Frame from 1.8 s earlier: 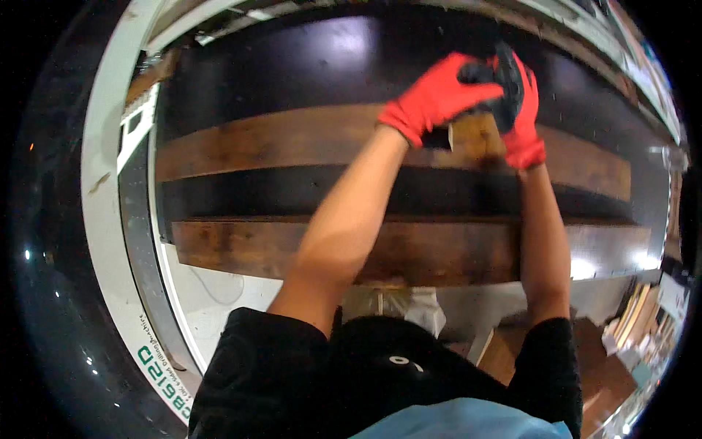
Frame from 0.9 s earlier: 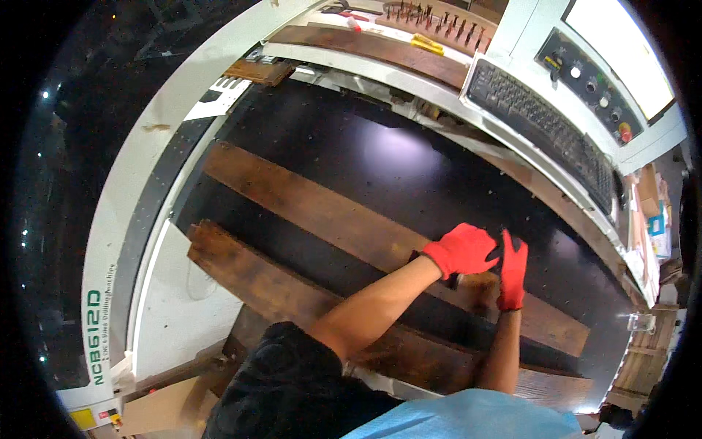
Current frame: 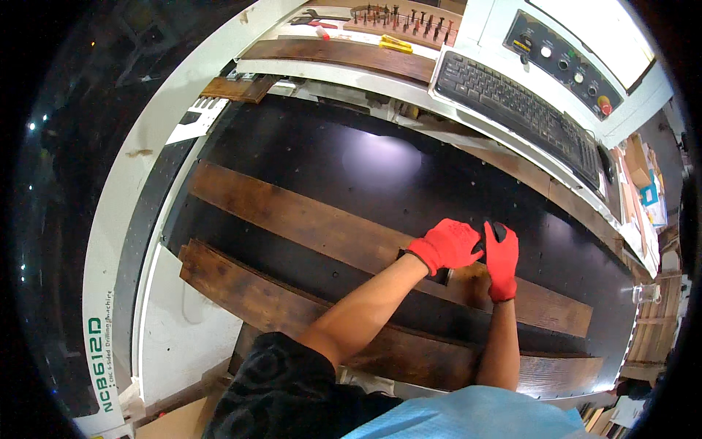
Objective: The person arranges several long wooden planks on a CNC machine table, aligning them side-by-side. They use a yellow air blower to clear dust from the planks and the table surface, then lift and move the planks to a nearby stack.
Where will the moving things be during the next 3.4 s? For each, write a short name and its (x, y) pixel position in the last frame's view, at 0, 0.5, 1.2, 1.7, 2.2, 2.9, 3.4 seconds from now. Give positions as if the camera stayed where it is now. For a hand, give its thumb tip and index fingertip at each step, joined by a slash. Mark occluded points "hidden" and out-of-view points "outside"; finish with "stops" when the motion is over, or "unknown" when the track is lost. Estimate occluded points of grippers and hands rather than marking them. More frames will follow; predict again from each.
yellow air blower gun: hidden hidden hidden hidden hidden (472, 405) (483, 384)
left hand: (480, 256)/(470, 243) (480, 255)/(469, 242) (480, 255)/(468, 245) (482, 251)/(470, 242) (513, 292)/(516, 257) (408, 371)/(445, 348) (411, 374)/(448, 344)
right hand: (484, 225)/(492, 225) (484, 226)/(494, 224) (484, 227)/(495, 224) (488, 224)/(496, 221) (528, 230)/(517, 215) (469, 378)/(510, 351) (474, 374)/(481, 381)

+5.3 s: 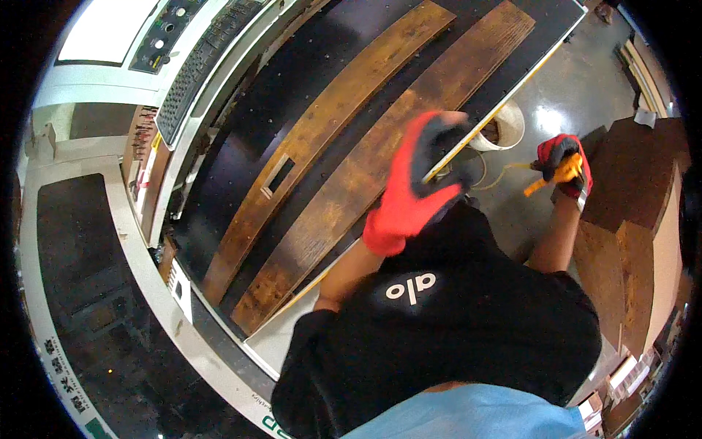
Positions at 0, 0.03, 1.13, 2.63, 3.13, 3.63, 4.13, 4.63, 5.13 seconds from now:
yellow air blower gun: (566, 169) (570, 176) (478, 225) (619, 90) (524, 153) (628, 111) (509, 129) (466, 154) (463, 156)
left hand: (472, 199)/(453, 122) (484, 204)/(476, 130) (462, 240)/(475, 208) (378, 202)/(353, 151) (333, 188)/(304, 158) (372, 217)/(333, 171) (376, 208)/(332, 170) (377, 209)/(333, 172) (335, 194)/(297, 169)
right hand: (573, 180)/(553, 164) (580, 188)/(559, 173) (479, 431)/(468, 428) (629, 118)/(631, 91) (519, 189)/(524, 143) (608, 118)/(614, 107) (509, 123)/(505, 122) (471, 161)/(474, 159) (382, 202)/(346, 167)

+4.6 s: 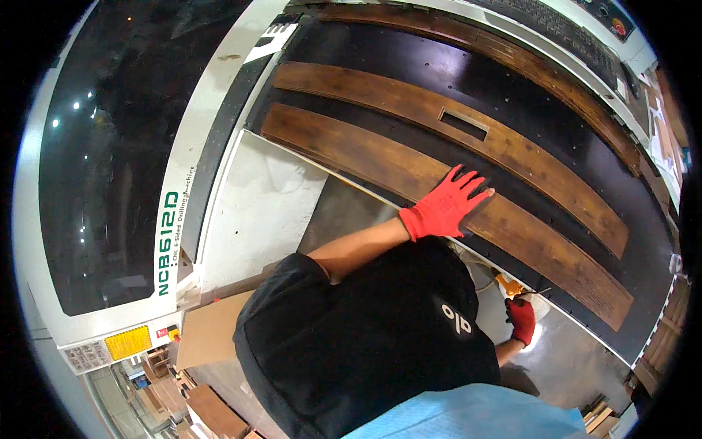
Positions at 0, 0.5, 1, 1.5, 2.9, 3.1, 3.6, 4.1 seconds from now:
long wooden plank with rectangular slot: (505, 53) (505, 53) (483, 38) (479, 54) (536, 162) stops
plain long wooden plank: (455, 198) (455, 198) (455, 198) (455, 198) (455, 198) (455, 198) (486, 213) (518, 119)
small rectangular wood offcut: hidden hidden (506, 55) (495, 71) (518, 180) (529, 277) (539, 312) hidden
left hand: (466, 236)/(494, 190) (471, 194)/(486, 151) (489, 80)/(493, 46) (480, 86)/(495, 52) (489, 171)/(531, 156) (465, 224)/(521, 204) (438, 220)/(474, 182) (450, 116)/(478, 82)
right hand: (510, 297)/(511, 298) (472, 239)/(498, 198) (461, 243)/(490, 203) (459, 243)/(487, 205) (493, 207)/(521, 207) (526, 269)/(533, 277) (546, 327)/(545, 343) (511, 215)/(539, 217)

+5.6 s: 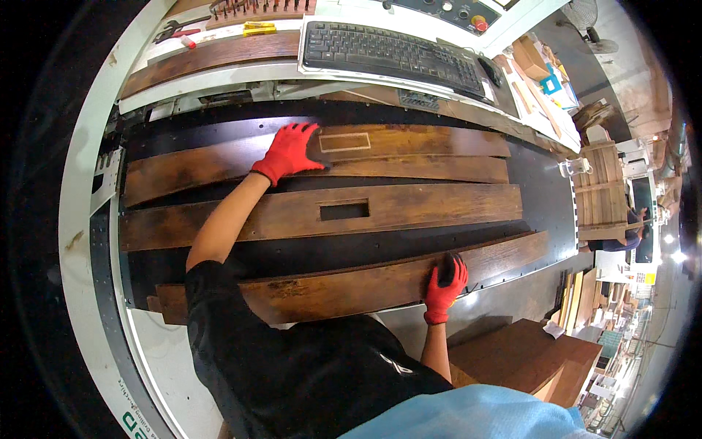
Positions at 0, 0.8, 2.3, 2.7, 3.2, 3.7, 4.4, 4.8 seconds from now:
long wooden plank with rectangular groove: (324, 145) (327, 145) (273, 101) (280, 99) (291, 99) (269, 99) (246, 99) (235, 96)
left hand: (321, 167)/(319, 123) (310, 168)/(327, 133) (183, 116)/(161, 132) (196, 115)/(169, 131) (192, 115)/(168, 128) (192, 116)/(172, 131) (208, 109)/(175, 113) (200, 114)/(160, 119)
right hand: (435, 269)/(452, 257) (436, 178)/(449, 148) (458, 115)/(466, 116) (457, 118)/(465, 114) (447, 119)/(469, 131) (352, 110)/(376, 116) (373, 107)/(396, 114) (369, 97)/(394, 102)

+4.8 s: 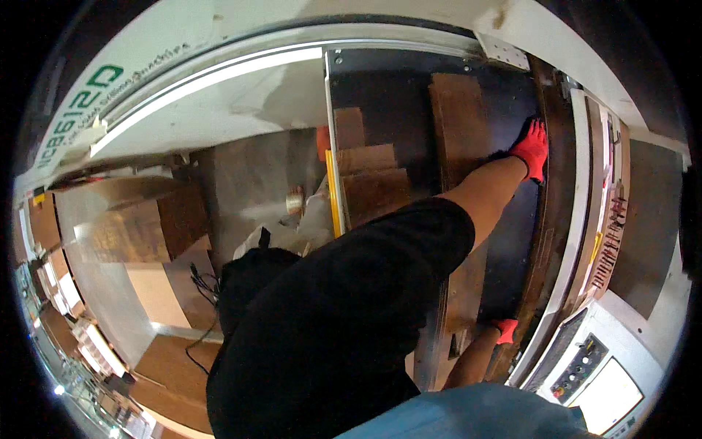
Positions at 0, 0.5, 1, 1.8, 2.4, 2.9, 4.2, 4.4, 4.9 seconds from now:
yellow air blower gun: (354, 399) (354, 399) (354, 399) (354, 399) (354, 399) (354, 399) (348, 375) (347, 370) outside
long wooden plank with rectangular slot: (463, 269) (463, 269) (463, 269) (463, 269) (463, 269) (455, 342) (450, 319) (450, 312) (448, 311)
long wooden plank with rectangular groove: (548, 225) (548, 233) (548, 247) (545, 253) (552, 220) stops
left hand: (539, 177)/(544, 128) (535, 184)/(539, 133) (535, 182)/(540, 130) (529, 171)/(534, 123) (502, 259)/(517, 221) (496, 251)/(516, 211) (450, 319)/(471, 314) (454, 317)/(472, 309) (447, 329)/(468, 325)
right hand: (517, 319)/(509, 334) (509, 321)/(502, 337) (509, 322)/(502, 339) (510, 320)/(505, 333) (516, 314)/(517, 313) (435, 346)/(465, 347) (357, 392)/(350, 397) (354, 376)/(355, 377) outside

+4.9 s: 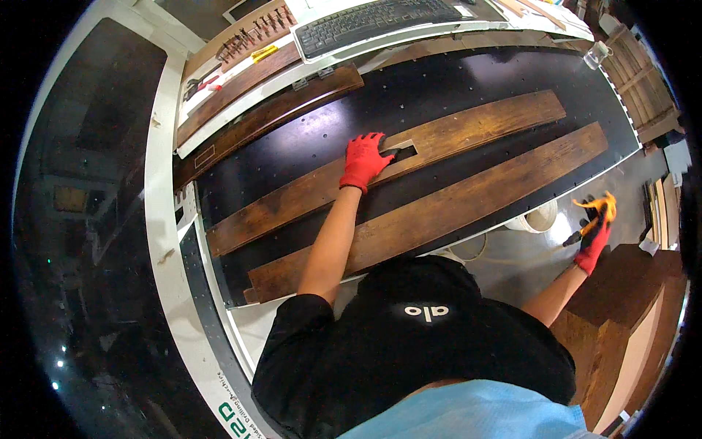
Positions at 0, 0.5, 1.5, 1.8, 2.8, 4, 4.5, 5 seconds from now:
yellow air blower gun: (604, 205) (383, 193) (601, 171) (485, 189) (608, 305) (537, 251) (625, 231) (521, 223)
left hand: (391, 156)/(381, 134) (391, 154)/(381, 138) (389, 154)/(379, 135) (385, 156)/(376, 134) (391, 156)/(384, 128) (432, 217)/(432, 180) (436, 236)/(438, 191) (432, 239)/(444, 187)
right hand: (607, 209)/(601, 199) (394, 206)/(396, 172) (593, 170)/(602, 178) (481, 200)/(487, 189) (608, 314)/(612, 286) (532, 267)/(532, 239) (615, 229)/(622, 234) (517, 225)/(523, 224)

